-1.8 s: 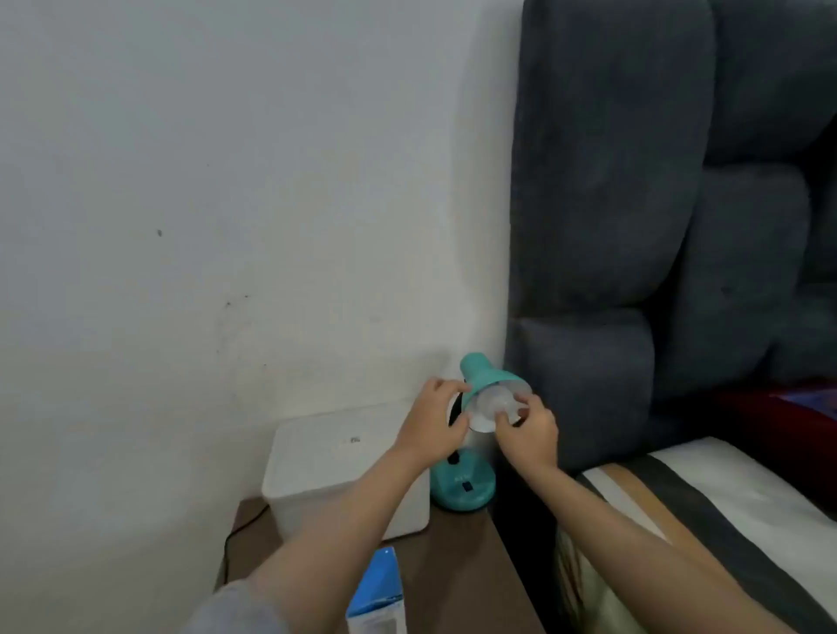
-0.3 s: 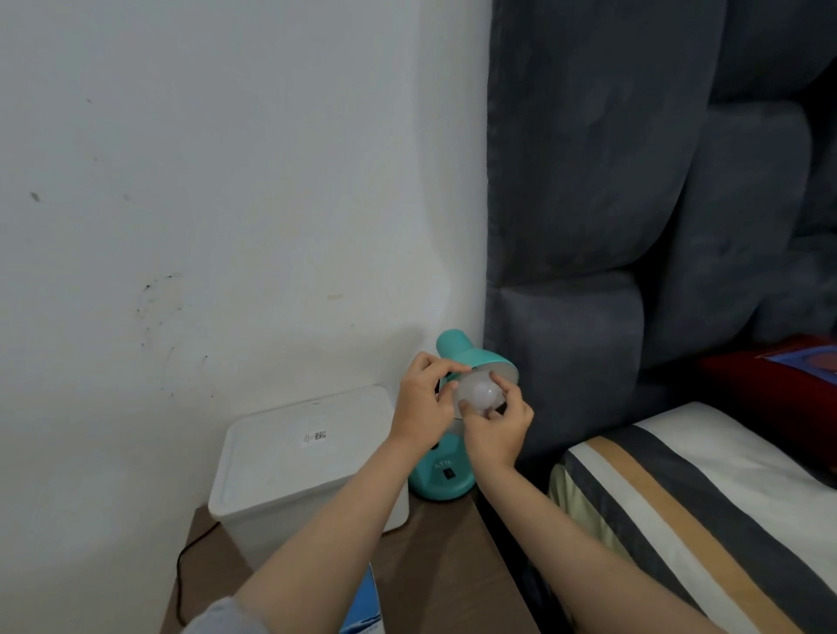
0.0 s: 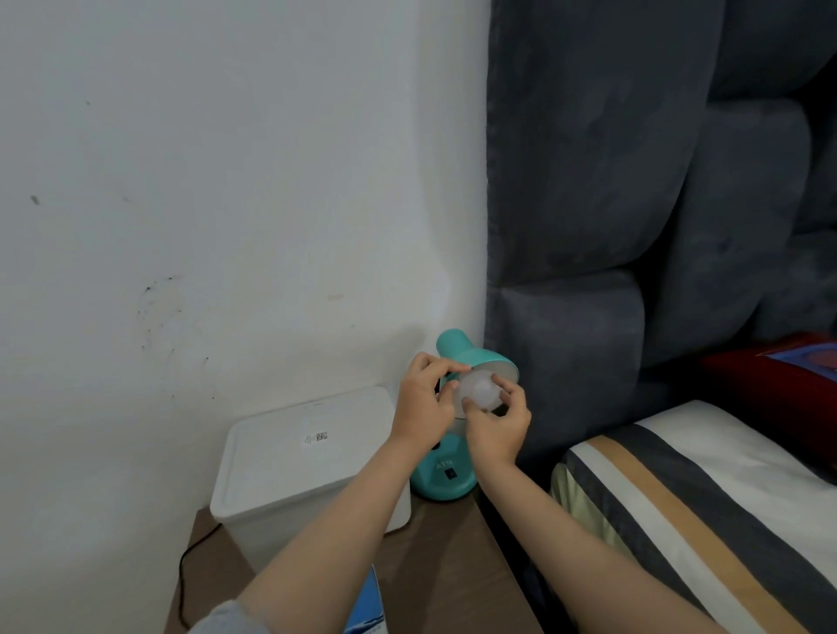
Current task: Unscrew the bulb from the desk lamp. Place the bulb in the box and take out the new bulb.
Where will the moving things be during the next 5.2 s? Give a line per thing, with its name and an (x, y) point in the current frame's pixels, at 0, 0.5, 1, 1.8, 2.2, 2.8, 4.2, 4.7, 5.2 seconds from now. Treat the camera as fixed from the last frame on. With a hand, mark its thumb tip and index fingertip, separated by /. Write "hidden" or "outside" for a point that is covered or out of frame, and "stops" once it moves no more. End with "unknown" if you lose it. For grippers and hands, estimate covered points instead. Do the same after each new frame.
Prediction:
white light bulb: (481, 390) (484, 391) (485, 389) (485, 391) (484, 388) (487, 387) (489, 440) (407, 577) (390, 576)
blue and white bulb carton: (368, 608) (368, 608) (368, 608) (368, 608) (368, 608) (368, 608) (368, 608) (364, 611) (360, 590)
left hand: (454, 380)/(471, 367) (456, 382)/(471, 369) (456, 382)/(472, 370) (456, 385)/(473, 373) (455, 384)/(472, 372) (454, 384)/(471, 372) (435, 454)/(437, 424) (370, 609)/(349, 560) (352, 585)/(337, 543)
right hand: (466, 396)/(490, 379) (468, 387)/(504, 376) (472, 381)/(502, 377) (461, 396)/(488, 375) (463, 390)/(501, 376) (471, 382)/(499, 380) (475, 444)/(501, 425) (405, 559)/(428, 555) (381, 565)/(409, 562)

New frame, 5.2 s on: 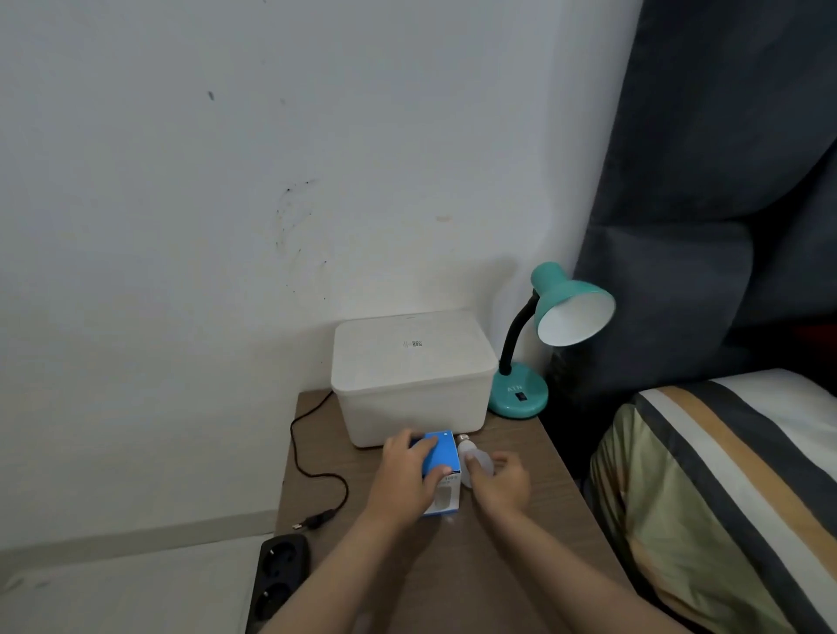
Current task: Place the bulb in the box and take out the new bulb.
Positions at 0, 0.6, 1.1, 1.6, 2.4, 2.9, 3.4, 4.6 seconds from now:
white light bulb: hidden hidden (431, 467) (431, 467) (435, 455) (480, 467) (475, 453) (569, 425)
blue and white bulb carton: (441, 471) (433, 470) (430, 476) (432, 477) (433, 484) (434, 478) (433, 477) (432, 493)
left hand: (447, 459)/(433, 428) (437, 474)/(405, 436) (424, 483)/(415, 454) (431, 486)/(410, 421) (430, 490)/(406, 424) (430, 485)/(410, 427) (429, 487)/(411, 446) (500, 417)/(494, 388)
right hand: (464, 454)/(486, 456) (464, 466)/(466, 442) (458, 479)/(451, 439) (450, 466)/(446, 412) (422, 459)/(438, 427) (447, 406)/(453, 402) (447, 451)/(453, 453) (558, 398)/(562, 393)

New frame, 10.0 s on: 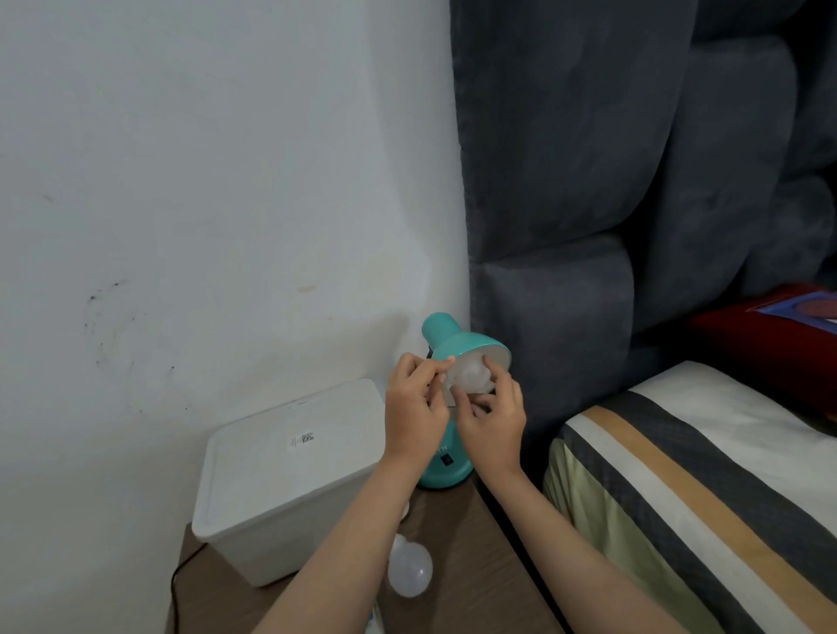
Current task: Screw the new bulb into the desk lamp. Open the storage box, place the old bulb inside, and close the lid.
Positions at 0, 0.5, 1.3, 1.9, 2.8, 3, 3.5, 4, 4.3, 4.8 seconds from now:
white storage box lid: (298, 450) (298, 450) (298, 450) (298, 450) (294, 449) (290, 444) (278, 464) outside outside outside
left hand: (438, 372)/(452, 359) (439, 373)/(451, 360) (439, 374)/(451, 362) (399, 443)/(387, 408) (272, 508)/(224, 480) (268, 503)/(219, 471) (253, 559)/(154, 504) outside outside outside
right hand: (456, 392)/(481, 359) (455, 389)/(484, 357) (454, 390)/(476, 359) (436, 423)/(446, 403) (320, 492)/(363, 416) (317, 487)/(358, 417) (321, 536)/(372, 418) outside outside outside

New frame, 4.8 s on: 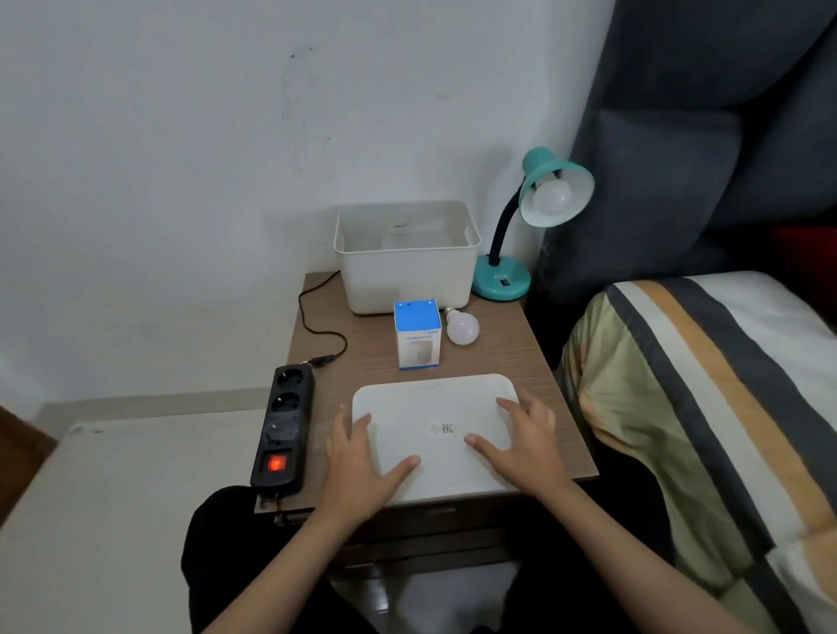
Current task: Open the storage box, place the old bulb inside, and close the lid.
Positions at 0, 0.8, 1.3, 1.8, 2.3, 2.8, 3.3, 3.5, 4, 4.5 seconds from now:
white light bulb: (462, 327) (465, 324) (434, 218) (419, 228) (424, 218) (421, 222) (421, 222) (421, 222) (421, 222) hidden
white storage box lid: (441, 435) (431, 365) (431, 365) (431, 365) (431, 365) (431, 365) (442, 433) (442, 408) (424, 256) (405, 216)
left hand: (416, 454)/(368, 409) (390, 249)/(342, 228) (391, 244)/(338, 220) (392, 242)/(338, 225) (391, 242)/(333, 223) (396, 384)/(362, 367) (402, 447)/(370, 432) (400, 435)/(366, 410) (386, 285)/(357, 267) (375, 233)/(355, 242)
right hand: (465, 438)/(496, 402) (452, 323)/(469, 315) (427, 225)/(434, 198) (420, 231)/(425, 209) (422, 221)/(433, 197) (463, 360)/(474, 334) (479, 452)/(501, 420) (480, 433)/(505, 397) (461, 281)/(485, 260) (432, 228)/(448, 217)

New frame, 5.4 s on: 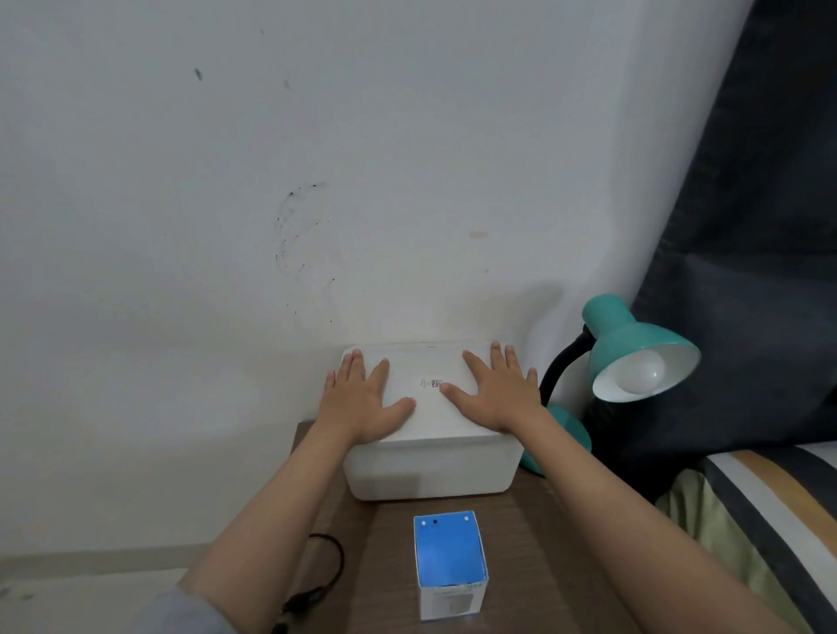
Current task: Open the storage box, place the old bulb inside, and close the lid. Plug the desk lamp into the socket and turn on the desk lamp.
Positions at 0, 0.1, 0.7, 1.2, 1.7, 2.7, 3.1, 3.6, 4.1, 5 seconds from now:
black lamp plug with cord: (303, 601) (303, 601) (303, 601) (307, 601) (310, 600) outside outside stops
left hand: (410, 396)/(384, 354) (410, 396)/(383, 353) (330, 499)/(312, 466) outside outside outside stops
right hand: (441, 384)/(467, 348) (442, 385)/(468, 350) (357, 503)/(357, 487) (324, 618)/(319, 600) (329, 600)/(322, 602) outside outside outside outside outside

